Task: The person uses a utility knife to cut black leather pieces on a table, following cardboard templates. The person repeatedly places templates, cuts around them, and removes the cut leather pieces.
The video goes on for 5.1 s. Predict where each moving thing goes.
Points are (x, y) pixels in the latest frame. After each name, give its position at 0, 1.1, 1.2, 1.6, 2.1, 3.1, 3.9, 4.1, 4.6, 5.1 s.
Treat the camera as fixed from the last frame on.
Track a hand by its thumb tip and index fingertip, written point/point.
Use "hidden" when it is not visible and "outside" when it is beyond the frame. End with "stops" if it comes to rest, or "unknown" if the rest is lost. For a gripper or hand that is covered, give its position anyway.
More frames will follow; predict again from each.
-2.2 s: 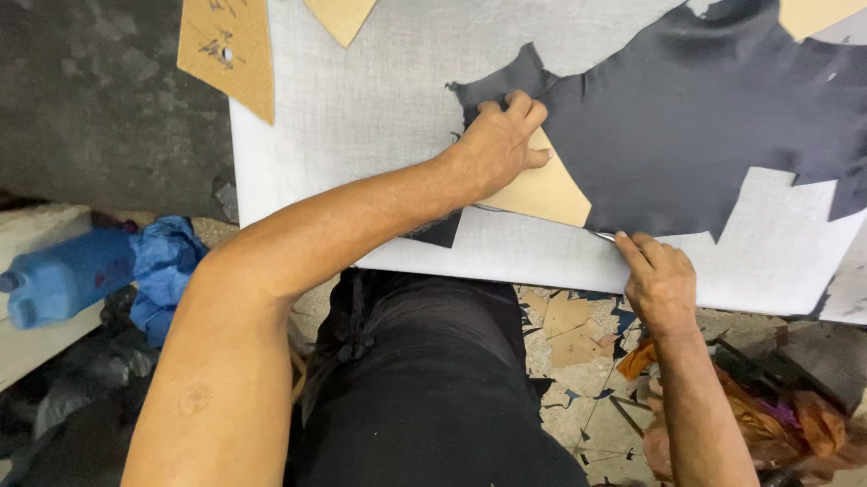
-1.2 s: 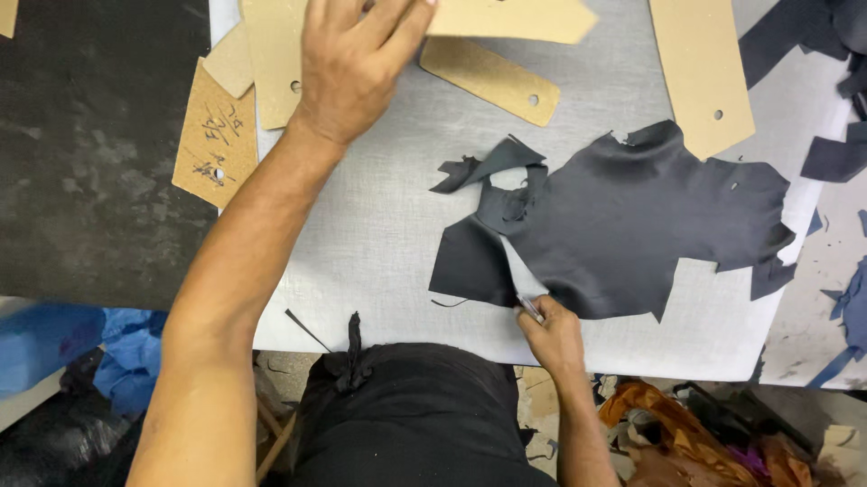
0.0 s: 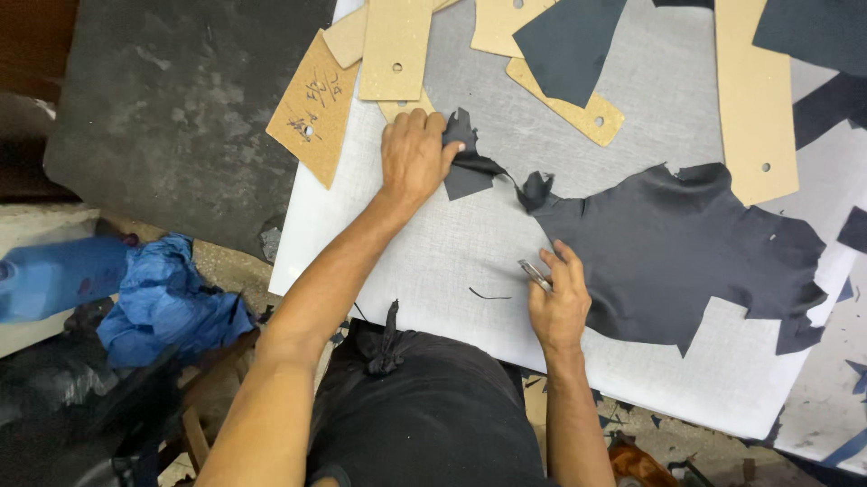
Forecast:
metal utility knife: (536, 276) (638, 382) (602, 335) (564, 186) (539, 181) (626, 154) (600, 146) (596, 150) (599, 150) (593, 143)
large black leather hide: (671, 257) (686, 259) (701, 260) (695, 269) (690, 269) (704, 253) stops
yellow cardboard strip template with hole: (569, 104) (569, 104) (569, 104) (569, 104) (569, 104) (569, 104) (546, 113) stops
pale rounded cardboard strip template: (347, 38) (347, 38) (347, 38) (347, 38) (347, 38) (347, 38) (347, 38) (347, 38) outside (384, 33)
wide rectangular cardboard template: (397, 43) (397, 43) (397, 43) (397, 43) (397, 43) (397, 43) outside outside outside outside
left hand: (461, 142)/(442, 125) (511, 384)/(521, 378) (504, 368)/(510, 364) (478, 208)/(477, 183) (506, 272)/(494, 200) (457, 222)/(456, 202) (392, 74)/(345, 15) (389, 17)/outside (360, 28)/outside (361, 96)/(345, 47)
right hand: (543, 279)/(547, 255) (589, 379)/(584, 368) (584, 341)/(576, 328) (547, 194)/(555, 197) (541, 187)/(553, 194) (614, 160)/(610, 147) (596, 151)/(601, 132) (597, 154)/(599, 134) (595, 155)/(599, 140) (590, 151)/(594, 134)

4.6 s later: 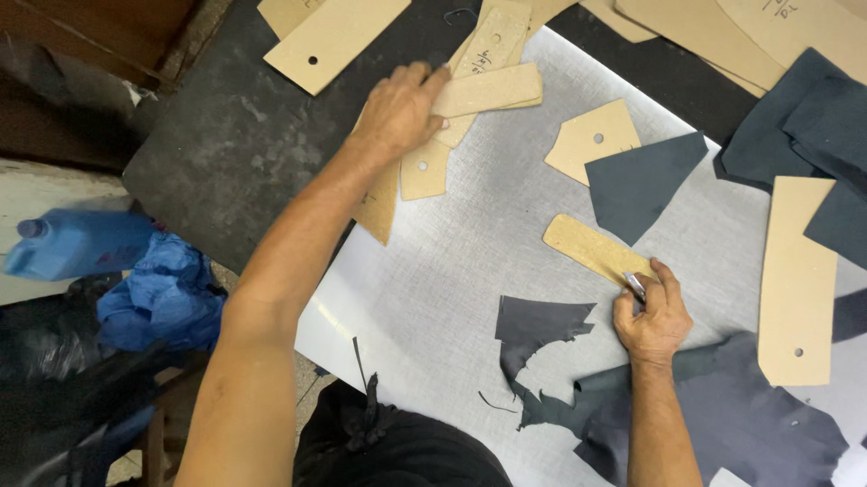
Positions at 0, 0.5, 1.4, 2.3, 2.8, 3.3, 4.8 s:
metal utility knife: (635, 287) (631, 278) (627, 270) (648, 260) (541, 298) (616, 323) (597, 354)
pale rounded cardboard strip template: (485, 91) (468, 152) (491, 218) stops
yellow cardboard strip template with hole: (515, 104) (515, 104) (505, 309) (530, 336) (519, 329) (524, 323) (542, 314)
left hand: (442, 126)/(442, 64) (429, 189)/(428, 147) (495, 296)/(495, 299) (529, 374)/(509, 308) (549, 397)/(532, 324) (553, 379)/(544, 321) (520, 303)/(558, 298)
right hand: (631, 290)/(638, 277) (627, 285)/(634, 270) (623, 281)/(633, 267) (647, 283)/(655, 256) (571, 318)/(553, 295) (631, 350)/(627, 323) (602, 379)/(602, 359)

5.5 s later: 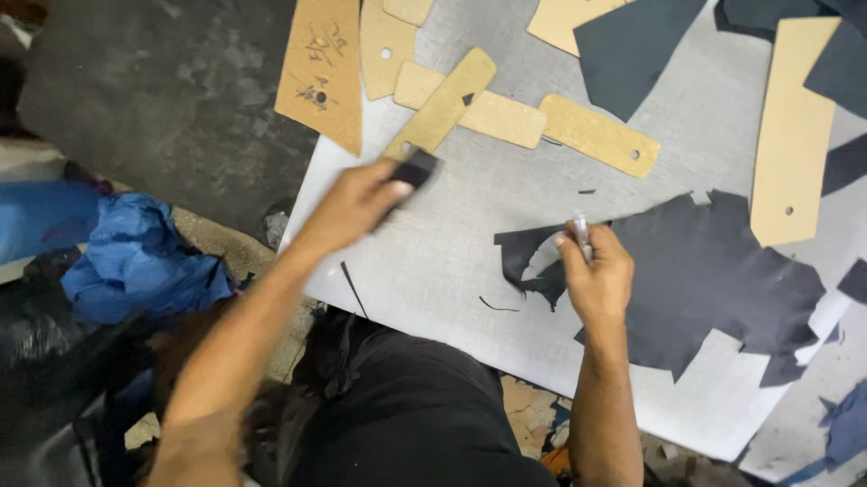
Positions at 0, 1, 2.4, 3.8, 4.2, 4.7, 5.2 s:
metal utility knife: (583, 237) (666, 356) (834, 308) stops
large black leather hide: (691, 277) (687, 288) (610, 268) (642, 276) (622, 280) stops
five-sided cardboard template: (562, 20) (562, 20) (562, 20) (562, 20) (562, 20) outside (501, 65)
small black leather strip: (413, 173) (273, 137) stops
left hand: (405, 188)/(406, 193) (536, 216)/(533, 201) (513, 299)/(498, 291) (529, 237)/(534, 181) (530, 248)/(537, 191) outside (461, 60)/(465, 51)
right hand: (552, 238)/(565, 228) (643, 353)/(647, 366) (691, 336)/(710, 342) (547, 277)/(574, 237) (568, 312)/(602, 280) (556, 382)/(559, 383) (547, 407)/(551, 406)

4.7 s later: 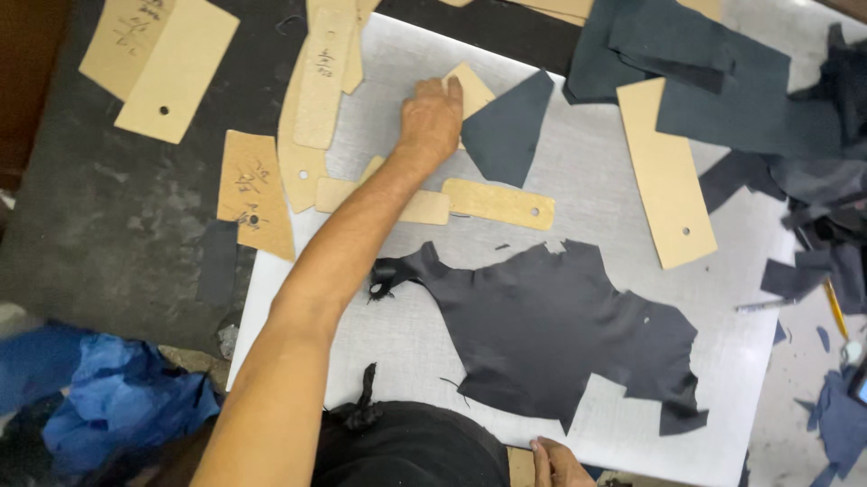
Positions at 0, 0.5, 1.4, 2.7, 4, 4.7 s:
metal utility knife: (764, 304) (764, 304) (764, 304) (764, 304) (742, 301) (630, 354)
five-sided cardboard template: (469, 92) (402, 168) (542, 381) (535, 384) (546, 391) (546, 391)
left hand: (453, 105)/(454, 71) (369, 169)/(373, 160) (527, 426)/(521, 379) (421, 370)/(426, 359) (503, 478)/(518, 461) (550, 465)/(543, 408)
right hand: (540, 440)/(544, 439) (531, 469)/(536, 467) (531, 438)/(543, 405) (561, 412)/(567, 401) (763, 311)/(754, 294) (641, 363)/(639, 353)

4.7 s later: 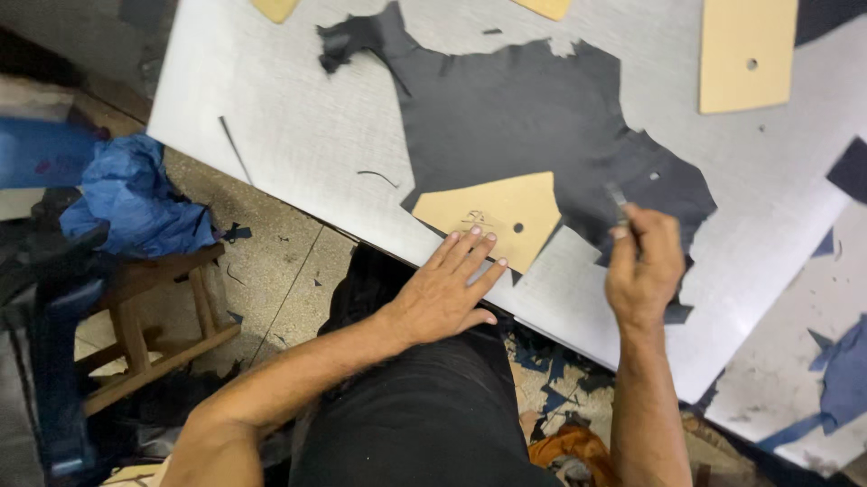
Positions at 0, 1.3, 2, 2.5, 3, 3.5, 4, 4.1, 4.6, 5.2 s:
metal utility knife: (622, 210) (595, 176) (583, 245) (555, 247) (485, 315) (417, 245) (431, 239) (448, 247) (501, 290) (735, 321)
five-sided cardboard template: (494, 216) (494, 216) (494, 216) (494, 216) (494, 216) (494, 216) (494, 216) (494, 216) (506, 229) (857, 228)
left hand: (492, 320)/(502, 260) (502, 274)/(516, 231) (502, 254)/(530, 210) (486, 241)/(544, 224) (514, 232)/(551, 234) (524, 230)/(545, 233) (505, 225)/(543, 230) (499, 225)/(540, 230) (477, 212)/(516, 210) outside
right hand: (633, 228)/(635, 212) (625, 196)/(595, 170) (592, 278)/(588, 250) (543, 266)/(558, 247) (472, 326)/(489, 304) (416, 252)/(429, 230) (453, 275)/(448, 242) (485, 286)/(469, 253) (508, 298)/(541, 286) (706, 300)/(714, 300)

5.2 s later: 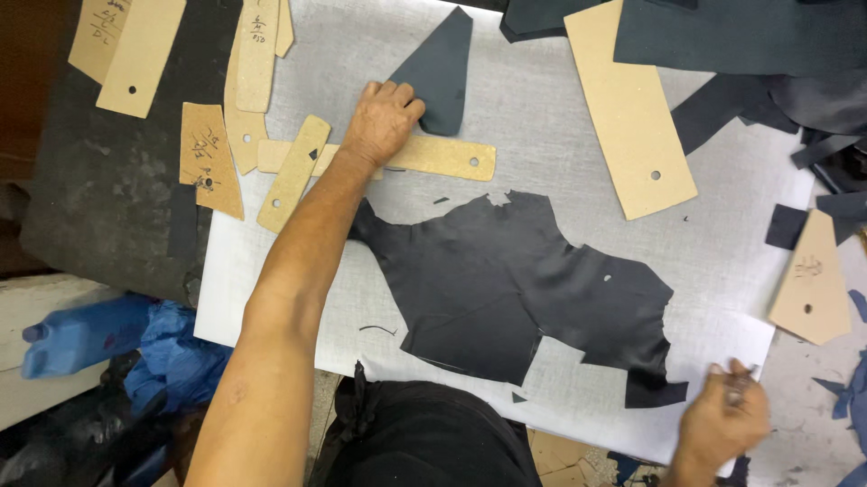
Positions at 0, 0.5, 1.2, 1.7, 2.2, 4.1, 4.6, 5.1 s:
metal utility knife: (736, 388) (580, 355) (584, 347) (537, 367) (696, 190) (814, 306) outside (717, 467)
five-sided cardboard template: (811, 281) (811, 281) (811, 281) (811, 281) (811, 281) (818, 272) outside hidden
five-sided dark leather piece: (436, 74) (475, 318) (492, 341) (489, 355) (603, 188) hidden hidden hidden
five-sided dark leather piece: (481, 338) (481, 338) (522, 341) (551, 342) (710, 114) hidden hidden hidden
orange-brown tapered cardboard template: (209, 158) (209, 158) (209, 158) (209, 158) (209, 158) hidden (486, 275) (557, 396)
left hand: (412, 105)/(420, 100) (476, 382)/(489, 336) (496, 351)/(508, 321) (475, 339)/(479, 329) (565, 183)/(563, 174) unknown
right hand: (705, 368)/(714, 366) (561, 345)/(562, 343) (561, 343)/(558, 337) (524, 369)/(541, 333) (656, 193)/(666, 179) (772, 309)/outside outside (709, 446)/(723, 437)

